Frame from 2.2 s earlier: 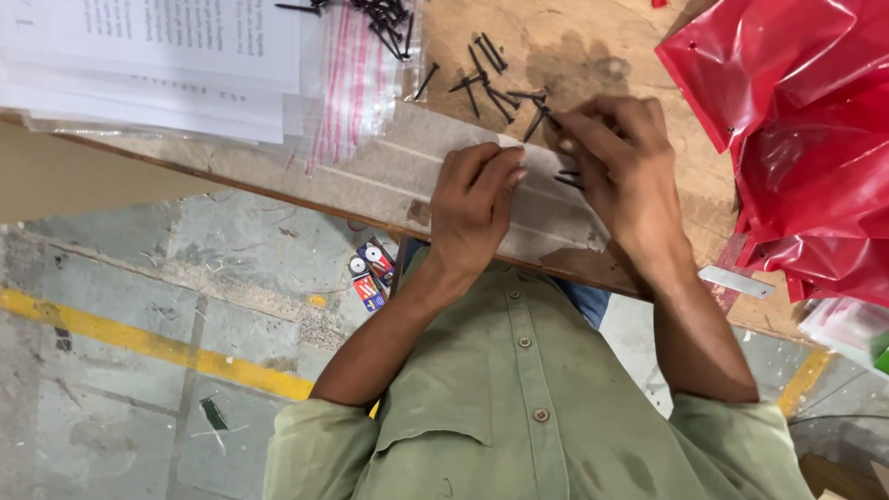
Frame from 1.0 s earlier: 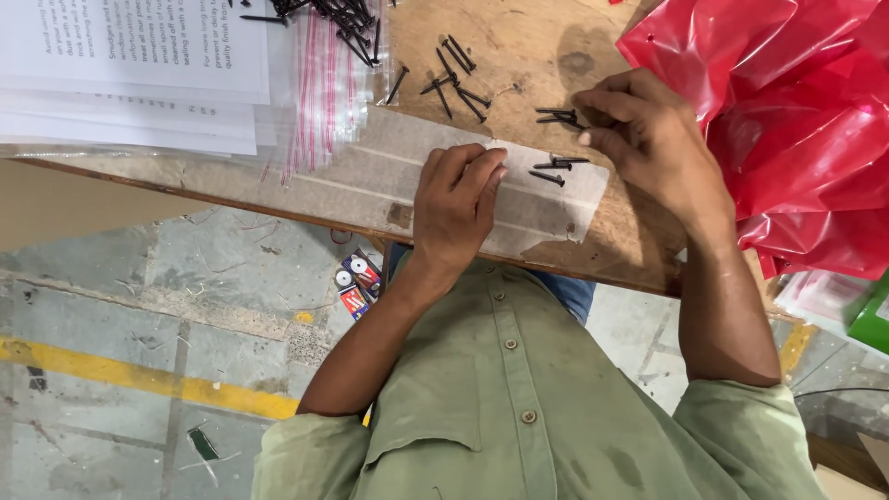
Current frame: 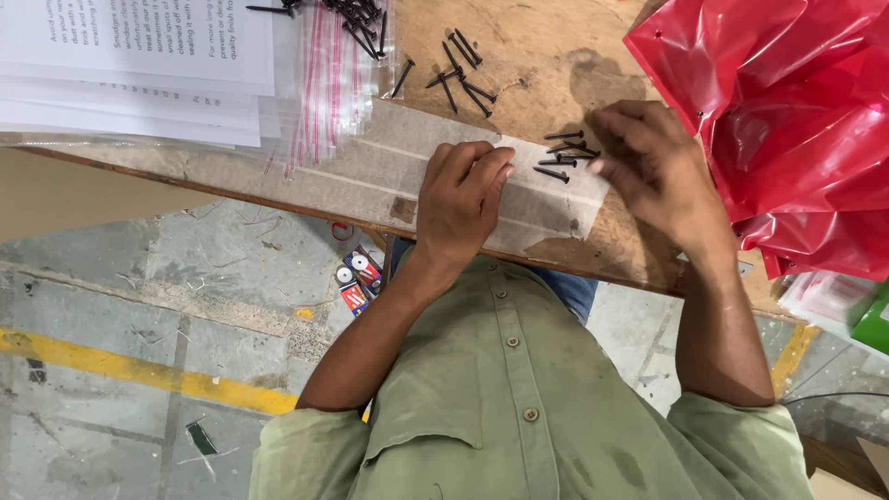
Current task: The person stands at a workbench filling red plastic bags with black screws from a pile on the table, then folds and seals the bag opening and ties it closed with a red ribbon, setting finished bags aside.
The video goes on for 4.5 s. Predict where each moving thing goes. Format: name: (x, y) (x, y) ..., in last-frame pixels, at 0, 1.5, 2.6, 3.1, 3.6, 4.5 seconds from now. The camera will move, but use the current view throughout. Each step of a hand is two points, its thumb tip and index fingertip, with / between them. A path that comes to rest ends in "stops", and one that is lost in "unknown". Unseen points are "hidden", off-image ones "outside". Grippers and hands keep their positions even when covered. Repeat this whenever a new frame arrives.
handful of black screws: (567, 153) (496, 146) (581, 155) (542, 171) (542, 171) (573, 148)
left hand: (510, 170)/(509, 150) (462, 169)/(483, 141) (468, 164)/(466, 142) (457, 166)/(453, 144) (453, 166)/(455, 145) (460, 165)/(463, 141)
right hand: (591, 167)/(593, 121) (510, 155)/(501, 129) (604, 150)/(597, 121) (474, 94)/(477, 61) (500, 51)/(487, 39) (615, 136)/(590, 110)

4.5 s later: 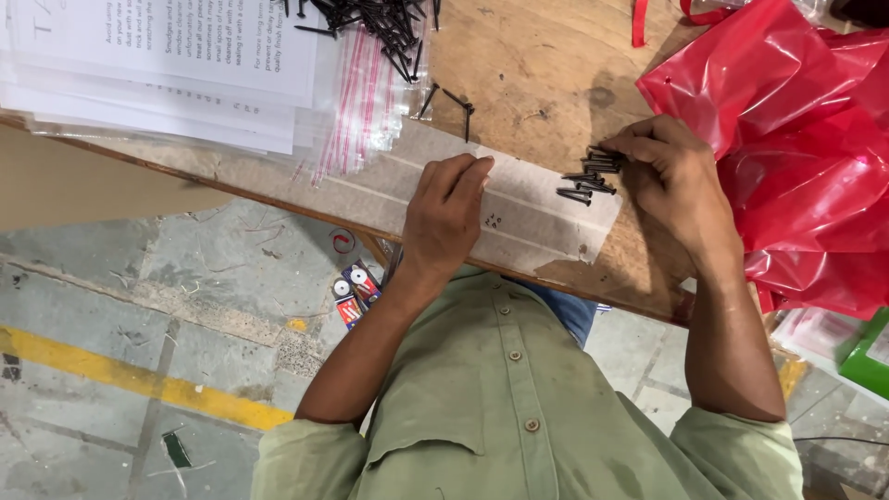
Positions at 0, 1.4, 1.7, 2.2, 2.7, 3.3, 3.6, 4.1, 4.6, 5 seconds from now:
handful of black screws: (590, 175) (589, 175) (589, 175) (570, 166) (582, 164) hidden hidden hidden (697, 212) (697, 216)
single black screw: (428, 100) (428, 100) hidden hidden hidden (470, 107) (459, 105) (553, 139) (654, 176) (641, 156)
left hand: (481, 182)/(487, 160) (473, 181)/(482, 160) (477, 157)/(485, 112) (492, 130)/(489, 74) (511, 158)/(501, 107) (482, 134)/(472, 103) (454, 106)/(454, 99) (525, 120)/(521, 86) (634, 195)/(647, 172) (644, 167)/(657, 150)
right hand: (628, 168)/(607, 142) (611, 143)/(602, 122) (585, 215)/(609, 136) (582, 201)/(572, 155) (586, 182)/(604, 154) (630, 169)/(632, 152) (623, 182)/(633, 169) (636, 154)/(652, 147) (730, 197)/(704, 199) (760, 200)/(715, 187)

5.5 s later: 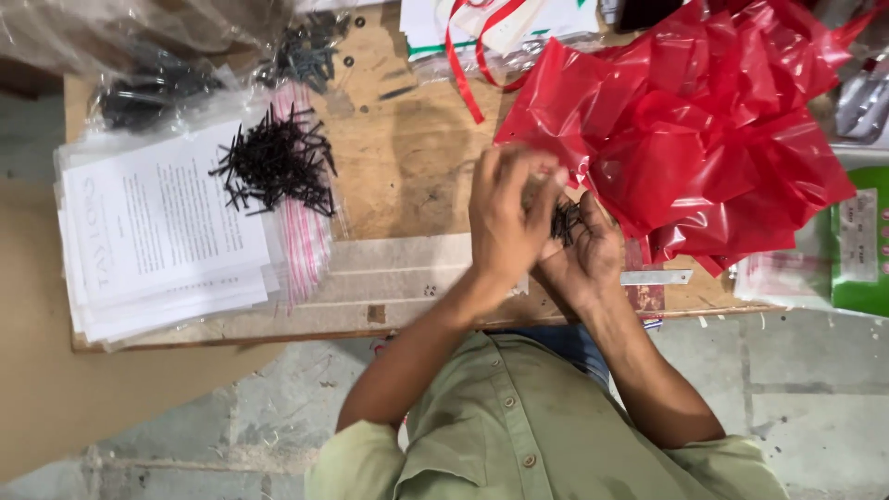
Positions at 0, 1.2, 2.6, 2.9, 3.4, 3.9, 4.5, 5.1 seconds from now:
handful of black screws: (564, 221) (549, 229) (503, 222) hidden hidden hidden hidden hidden
red plastic bag: (553, 108) (437, 163) (477, 195) (473, 197) (462, 207) (469, 186) (460, 177) (477, 162)
left hand: (563, 171)/(549, 162) (454, 209)/(446, 207) (486, 224)/(481, 213) (462, 214)/(457, 205) (443, 223)/(434, 213) (459, 220)/(441, 181) (447, 218)/(431, 177) (439, 194)/(441, 172)
right hand: (592, 191)/(550, 187) (581, 192)/(540, 204) (531, 186)/(492, 187) (536, 167)/(464, 182) (487, 212)/(487, 170) (480, 152)/(451, 131) (476, 196)/(483, 104) (483, 182)/(471, 168)

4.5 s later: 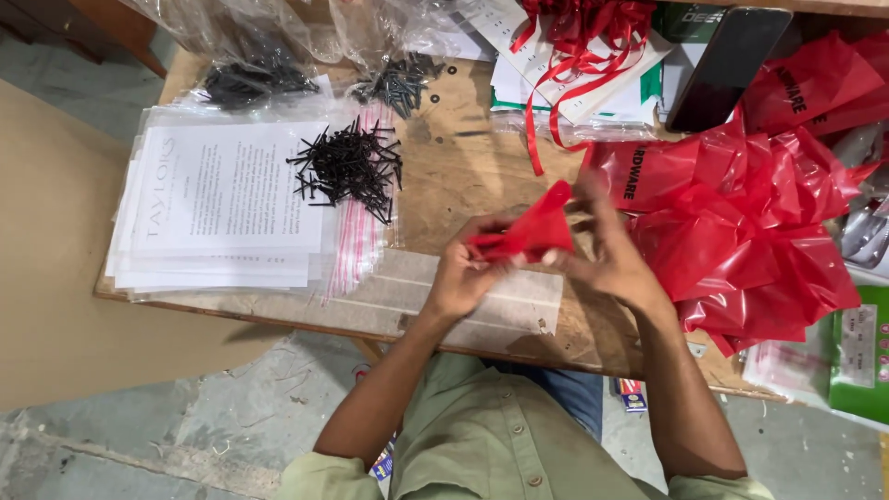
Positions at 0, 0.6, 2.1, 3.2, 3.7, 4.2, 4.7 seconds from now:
red plastic bag: (528, 232) (539, 226) (521, 253) (515, 240) (525, 246) (518, 267) (516, 258)
left hand: (521, 259)/(515, 221) (511, 239)/(516, 223) (514, 262)/(486, 221) (498, 258)/(473, 208) (480, 241)/(487, 230) (480, 271)/(486, 255) (516, 279)/(491, 216)
right hand: (556, 245)/(581, 174) (550, 240)/(542, 227) (545, 238)/(542, 230) (556, 229)/(553, 218) (560, 221)/(562, 210) (565, 252)/(560, 244) (540, 247)/(552, 243)

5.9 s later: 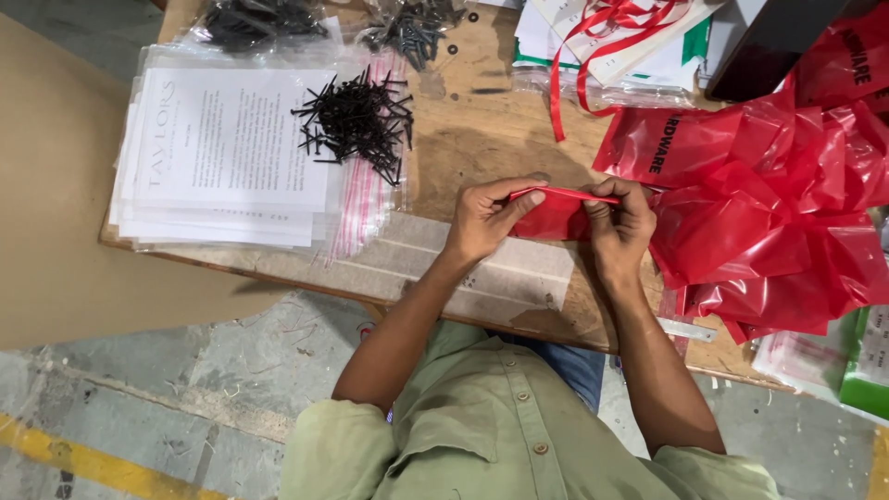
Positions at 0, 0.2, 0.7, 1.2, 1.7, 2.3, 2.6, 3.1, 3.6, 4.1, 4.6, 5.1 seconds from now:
red plastic bag: (558, 212) (558, 214) (559, 218) (556, 221) (554, 224) (553, 221) (551, 225) (549, 226) (556, 208) (584, 204) (571, 215) (556, 207)
left hand: (537, 197)/(542, 182) (533, 196)/(541, 182) (527, 212)/(543, 203) (535, 212)/(544, 203) (531, 211)/(542, 201) (544, 216)/(543, 191) (543, 218)/(539, 203) (544, 221)/(545, 205) (533, 203)/(537, 189) (551, 227)/(559, 212) (545, 222)/(552, 209) (544, 219)/(549, 195)
right hand: (590, 194)/(600, 192) (592, 193)/(602, 185) (589, 203)/(587, 205) (576, 207)/(577, 196) (575, 208)/(577, 203) (573, 215)/(577, 198) (571, 212)/(574, 207) (568, 213)/(571, 206) (549, 226)/(592, 162) (570, 211)/(577, 204) (569, 231)/(586, 192) (562, 218)/(561, 198)

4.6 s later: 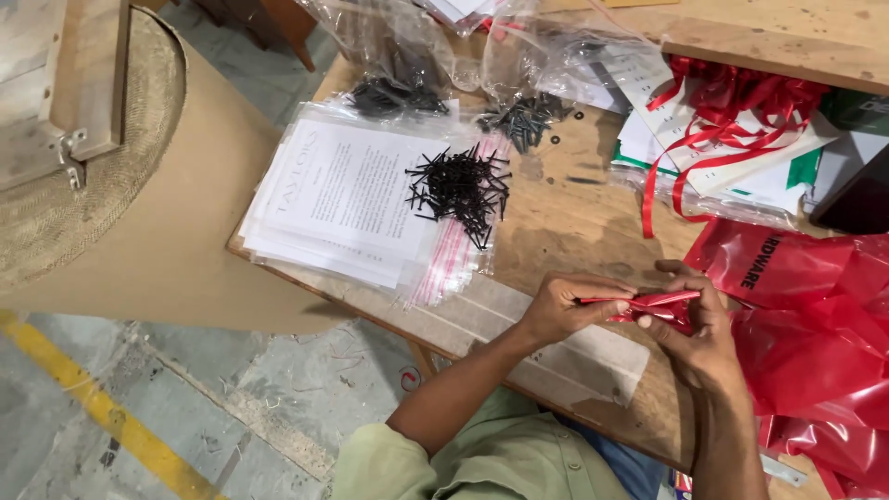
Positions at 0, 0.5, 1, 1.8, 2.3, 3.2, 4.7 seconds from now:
red plastic bag: (646, 306) (631, 295) (633, 295) (616, 314) (612, 312) (612, 319) (611, 323)
left hand: (619, 306)/(627, 295) (618, 303)/(626, 283) (620, 306)/(622, 269) (602, 308)/(608, 291) (596, 304)/(605, 290) (600, 314)/(607, 298) (604, 337)/(617, 298)
right hand: (641, 320)/(664, 288) (635, 307)/(637, 288) (638, 307)/(640, 287) (618, 323)/(619, 307) (613, 326)/(616, 303) (607, 341)/(616, 312) (626, 337)/(627, 325)

